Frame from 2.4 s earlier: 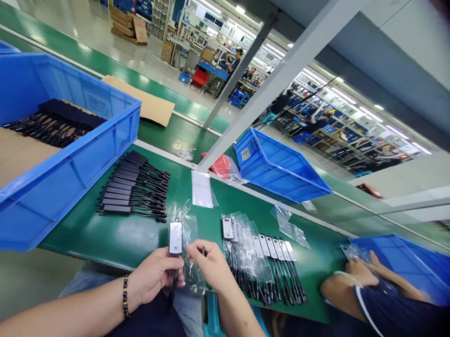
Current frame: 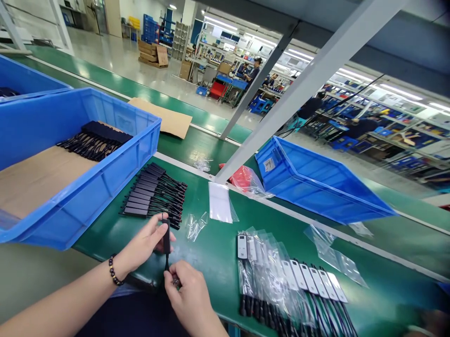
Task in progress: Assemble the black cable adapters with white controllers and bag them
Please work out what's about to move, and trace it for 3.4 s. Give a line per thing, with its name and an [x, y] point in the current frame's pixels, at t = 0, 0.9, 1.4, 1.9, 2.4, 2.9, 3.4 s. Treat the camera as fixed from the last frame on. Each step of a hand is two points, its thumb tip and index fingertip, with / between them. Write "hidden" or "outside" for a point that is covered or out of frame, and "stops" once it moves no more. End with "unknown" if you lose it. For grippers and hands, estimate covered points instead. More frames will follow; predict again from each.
black cable adapter with white controller: [166, 239] [177, 242] [177, 243] [177, 243] [176, 243] [168, 240] [173, 239]
left hand: [167, 224]/[171, 217] [175, 232]/[181, 241] [175, 233]/[182, 243] [175, 233]/[183, 239] [175, 233]/[181, 242] [169, 262]/[176, 237] [172, 252]/[177, 247]
right hand: [170, 275]/[169, 283] [190, 233]/[190, 243] [189, 233]/[189, 246] [189, 233]/[189, 245] [187, 233]/[187, 249] [197, 223]/[202, 227] [223, 214]/[222, 214]

